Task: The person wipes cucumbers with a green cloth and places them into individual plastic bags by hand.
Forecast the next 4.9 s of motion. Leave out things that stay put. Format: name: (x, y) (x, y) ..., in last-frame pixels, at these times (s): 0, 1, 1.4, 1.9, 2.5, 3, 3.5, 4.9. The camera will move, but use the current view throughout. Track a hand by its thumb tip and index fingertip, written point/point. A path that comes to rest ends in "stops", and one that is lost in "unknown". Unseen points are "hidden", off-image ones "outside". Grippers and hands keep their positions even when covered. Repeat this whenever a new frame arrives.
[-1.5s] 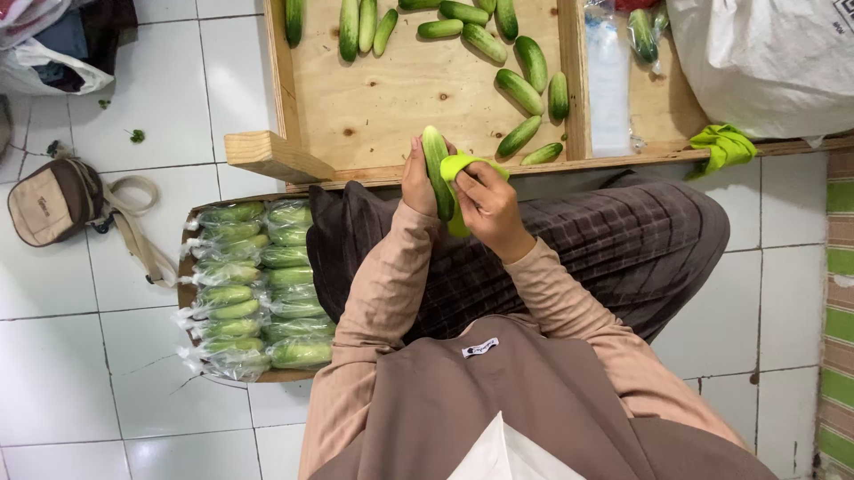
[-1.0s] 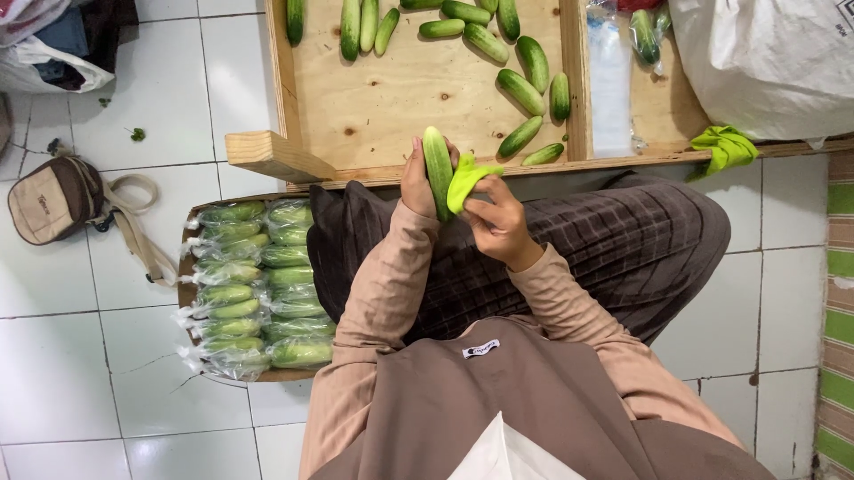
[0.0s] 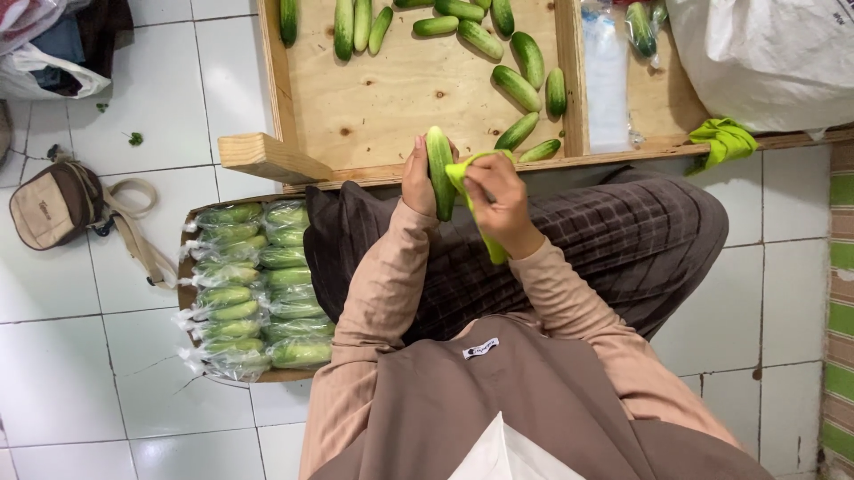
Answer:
green cucumber: (440, 172) (439, 167) (437, 164) (452, 171) (472, 182) (455, 186) (444, 156) (453, 154)
lime green cloth: (474, 187) (461, 164) (463, 167) (455, 148) (484, 176) (464, 155) (452, 157) (465, 154)
left hand: (414, 138)/(447, 148) (411, 138)/(445, 145) (412, 136)/(447, 147) (433, 144)/(453, 153) (460, 158)/(472, 167) (437, 149)/(452, 157) (422, 140)/(437, 150) (437, 151)/(461, 139)
right hand: (464, 177)/(460, 180) (453, 186)/(447, 191) (452, 201)/(448, 207) (445, 174)/(443, 147) (503, 122)/(490, 146) (468, 170)/(457, 150) (447, 174)/(444, 146) (451, 161)/(471, 128)

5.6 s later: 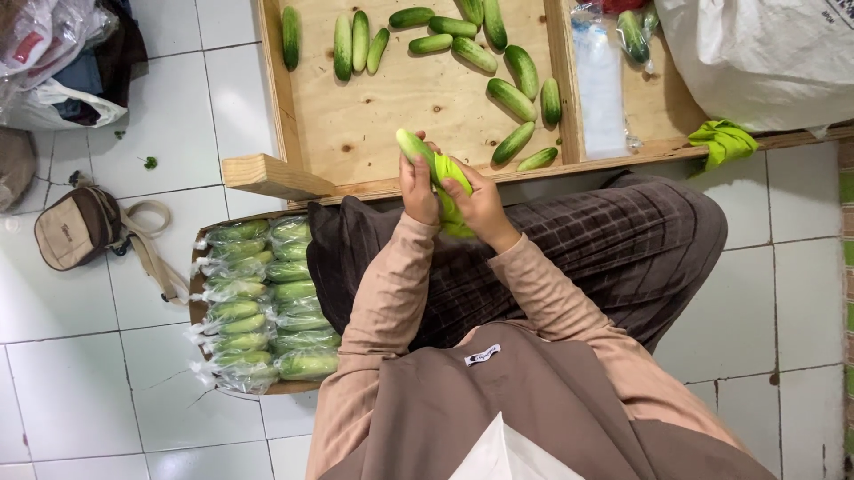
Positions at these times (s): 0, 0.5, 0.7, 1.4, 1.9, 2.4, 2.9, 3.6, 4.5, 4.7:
green cucumber: (422, 157) (423, 173) (424, 173) (443, 180) (449, 169) (447, 164) (446, 162) (461, 165) (446, 168) (453, 166)
lime green cloth: (454, 189) (481, 177) (487, 167) (430, 135) (437, 139) (459, 185) (464, 198) (471, 205) (457, 196) (460, 199)
left hand: (419, 157)/(421, 133) (399, 156)/(423, 133) (402, 153)/(430, 132) (430, 155)/(444, 146) (439, 148)/(440, 138) (444, 154)/(447, 143) (439, 150)/(447, 145) (434, 148)/(454, 133) (461, 157)/(437, 153) (458, 164)/(448, 154)
right hand: (434, 178)/(437, 153) (522, 174)/(511, 138) (514, 168)/(512, 135) (442, 156)/(442, 120) (462, 135)/(447, 143) (450, 145)/(443, 170) (443, 158)/(436, 148) (486, 154)/(466, 164) (453, 184)/(444, 157) (457, 176)/(447, 149)

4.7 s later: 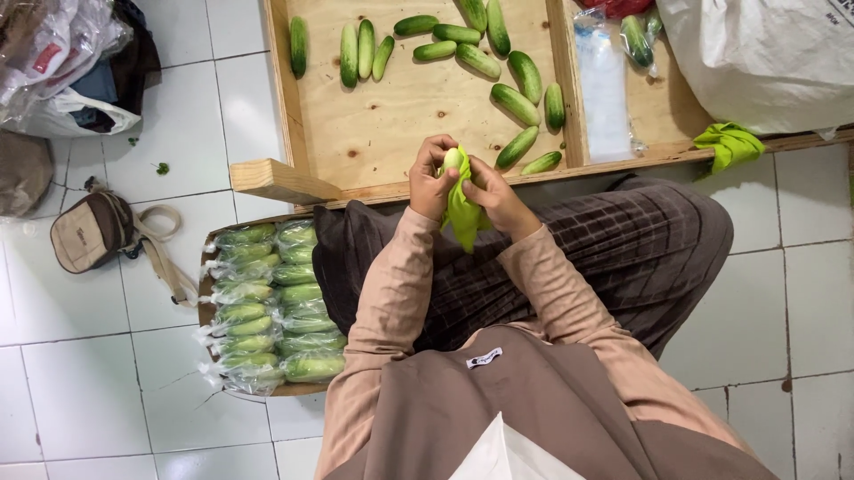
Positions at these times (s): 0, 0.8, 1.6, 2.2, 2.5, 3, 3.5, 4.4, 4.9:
green cucumber: (454, 171) (416, 187) (261, 213) (461, 179) (560, 157) (611, 133) (599, 146) (639, 125) (650, 118)
lime green cloth: (462, 204) (472, 184) (261, 185) (268, 177) stops
clear plastic bag: hidden hidden hidden hidden hidden (595, 85) (589, 89) (599, 131) (598, 157)
left hand: (458, 169)/(449, 159) (395, 139)/(397, 145) (269, 191)/(244, 201) (471, 169)/(462, 160) (561, 177)/(541, 144) (593, 177)/(584, 170) (595, 174)/(588, 163) (565, 124)/(570, 116) (581, 154)/(592, 151)
right hand: (458, 181)/(448, 154) (470, 159)/(460, 158) (252, 162)/(249, 154) (464, 177)/(450, 158) (546, 168)/(547, 168) (603, 138)/(610, 110) (587, 155)/(593, 136) (638, 150)/(629, 133) (631, 110)/(626, 109)

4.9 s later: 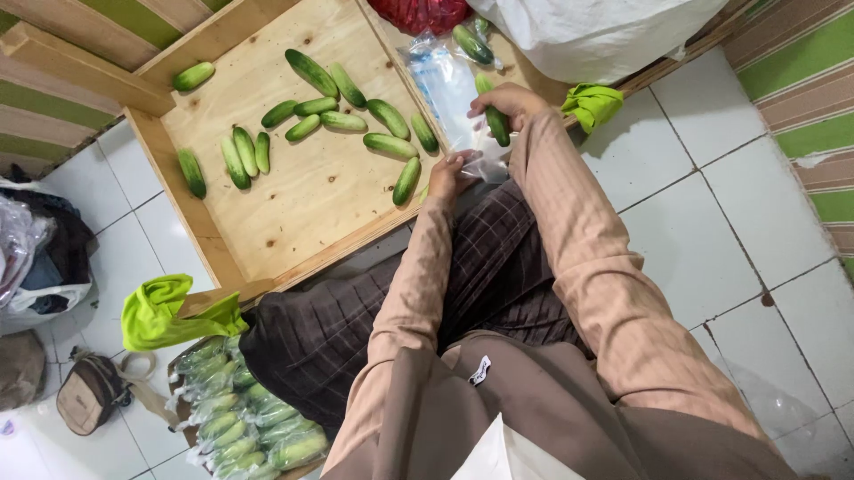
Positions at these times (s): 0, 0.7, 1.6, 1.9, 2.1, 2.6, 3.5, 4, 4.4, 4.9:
green cucumber: (492, 111) (474, 106) (401, 213) (384, 247) (380, 278) (368, 266) (386, 310) hidden hidden hidden
clear plastic bag: (480, 155) (415, 161) (368, 251) (346, 254) (356, 247) (364, 262) (377, 285) (377, 262) (383, 241) (384, 235)
left hand: (465, 158)/(473, 151) (407, 172)/(408, 162) (365, 239)/(352, 243) (361, 238)/(336, 248) (364, 238)/(339, 244) (379, 246)/(363, 242) (342, 258)/(374, 249) (360, 254)/(409, 248) (388, 248)/(391, 233) (400, 238)/(392, 222)
right hand: (470, 112)/(471, 110) (454, 107)/(451, 103) (379, 237)/(380, 210) (387, 277)/(370, 225) (382, 296)/(377, 269) (370, 273)/(365, 244) (348, 305)/(336, 266) (353, 245)/(348, 250) (357, 274)/(341, 223) (366, 215)/(364, 219)

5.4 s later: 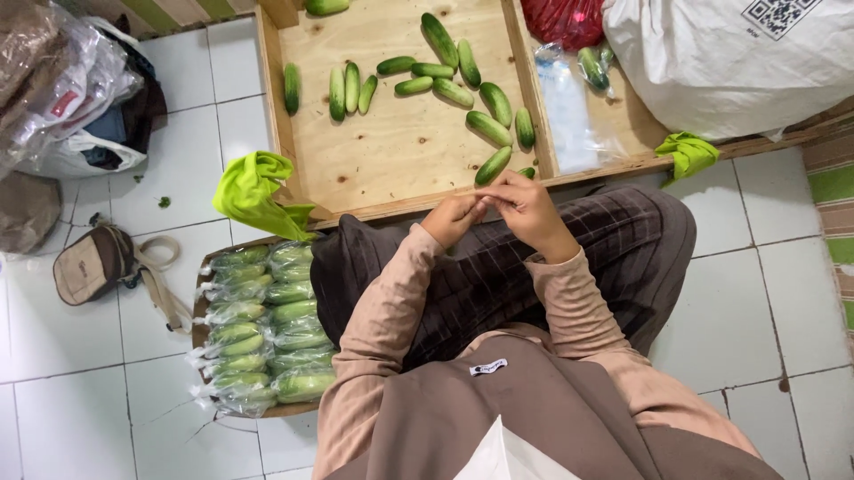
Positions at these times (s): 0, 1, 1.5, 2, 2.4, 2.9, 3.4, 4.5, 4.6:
green cucumber: (454, 247) hidden hidden hidden (447, 242) hidden hidden (544, 225) (557, 219)
clear plastic bag: (478, 207) (481, 195) (463, 193) (477, 194) (465, 202) (481, 211) (506, 205) (543, 223) (554, 217)
left hand: (485, 204)/(480, 218) (487, 201)/(485, 202) (461, 192)/(462, 199) (472, 190)/(474, 202) (471, 188)/(471, 205) (477, 214)/(477, 213) (494, 208)/(490, 204) (541, 183)/(533, 179) (542, 180)/(533, 177)
right hand: (481, 193)/(474, 192) (483, 192)/(483, 200) (465, 198)/(472, 208) (484, 181)/(486, 206) (473, 193)/(464, 182) (495, 204)/(499, 215) (527, 194)/(519, 200) (510, 202)/(509, 194) (507, 192)/(516, 200)

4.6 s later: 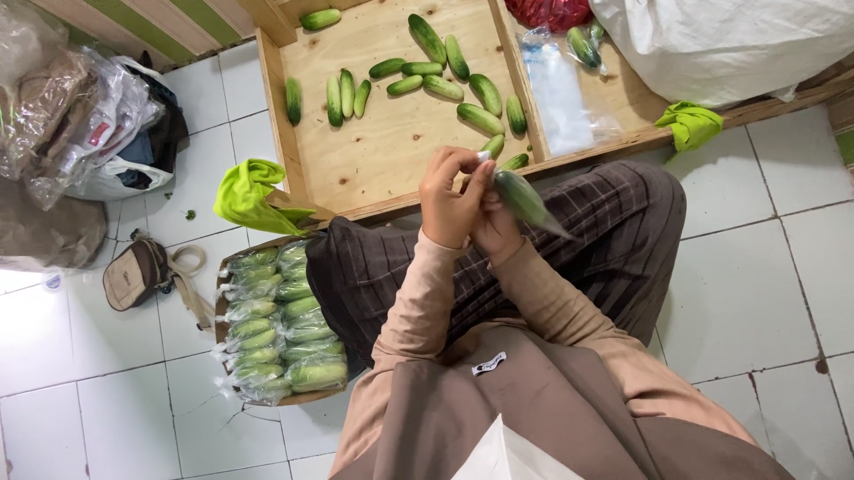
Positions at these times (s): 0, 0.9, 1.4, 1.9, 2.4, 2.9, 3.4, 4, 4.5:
green cucumber: (524, 200) (492, 166) (490, 181) (487, 197) (485, 214) (468, 232) (480, 228) (466, 229) (368, 240)
clear plastic bag: (522, 199) (484, 166) (474, 181) (476, 197) (481, 208) (467, 222) (479, 219) (462, 230) (365, 243)
left hand: (493, 161)/(484, 159) (460, 166)/(458, 168) (475, 186)/(472, 185) (483, 202)/(478, 195) (482, 202)/(479, 197) (463, 194)/(461, 186) (477, 206)/(477, 189) (429, 192)/(429, 185) (336, 234)/(336, 224)
right hand: (483, 179)/(493, 186) (466, 181)/(460, 178) (476, 184)/(481, 182) (477, 194)/(479, 194) (477, 192)/(476, 192) (462, 201)/(463, 199) (475, 191)/(471, 200) (465, 178)/(449, 182) (365, 262)/(357, 241)

